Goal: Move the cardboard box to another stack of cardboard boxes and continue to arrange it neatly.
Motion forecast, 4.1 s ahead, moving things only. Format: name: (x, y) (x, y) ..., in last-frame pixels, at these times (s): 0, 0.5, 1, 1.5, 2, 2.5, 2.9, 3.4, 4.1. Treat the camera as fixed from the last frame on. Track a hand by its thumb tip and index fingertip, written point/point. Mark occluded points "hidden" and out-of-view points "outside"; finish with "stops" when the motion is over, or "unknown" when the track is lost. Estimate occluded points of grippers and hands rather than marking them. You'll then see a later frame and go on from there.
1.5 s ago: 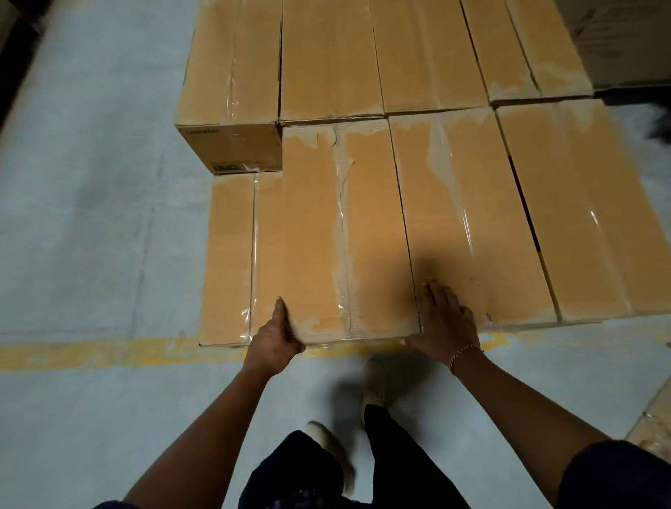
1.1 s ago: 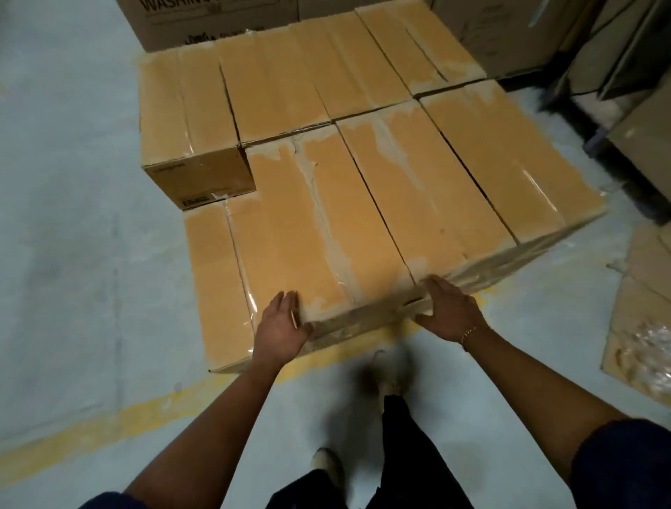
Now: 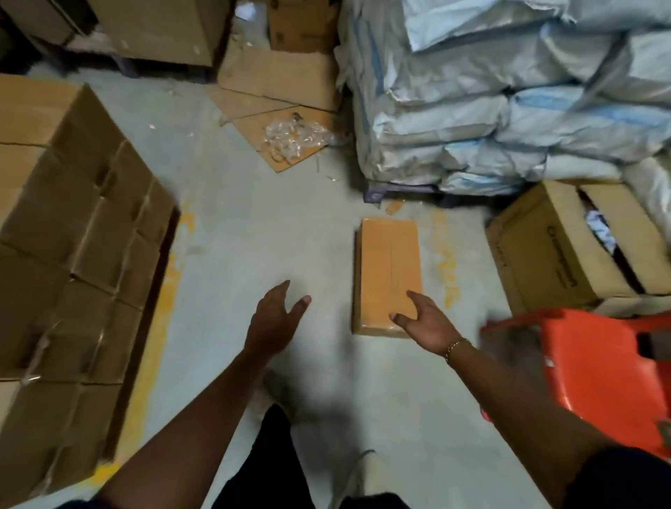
taped brown cardboard box: (388, 277) (388, 277) (388, 277) (391, 266) (373, 235) (192, 328) outside outside outside
left hand: (308, 295)/(286, 280) (383, 308)/(365, 297) (375, 299)/(359, 294) (377, 284)/(364, 283) (351, 282)/(336, 275) outside/(91, 483) outside outside outside
right hand: (390, 313)/(407, 290) (443, 315)/(453, 310) (418, 299)/(430, 301) (413, 291)/(419, 289) (423, 273)/(426, 266) (298, 381)/(308, 333) outside outside outside

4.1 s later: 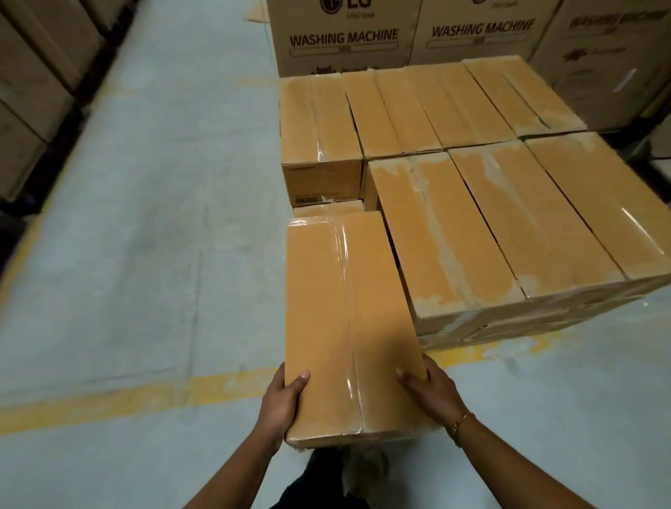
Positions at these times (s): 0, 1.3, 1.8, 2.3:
taped brown cardboard box: (349, 323) (350, 284) (344, 246) (341, 224)
left hand: (307, 372)/(303, 363) (324, 403)/(294, 344) (321, 359)/(291, 307) (318, 336)/(290, 287)
right hand: (396, 367)/(407, 353) (398, 390)/(425, 334) (395, 347)/(420, 295) (387, 318)/(411, 271)

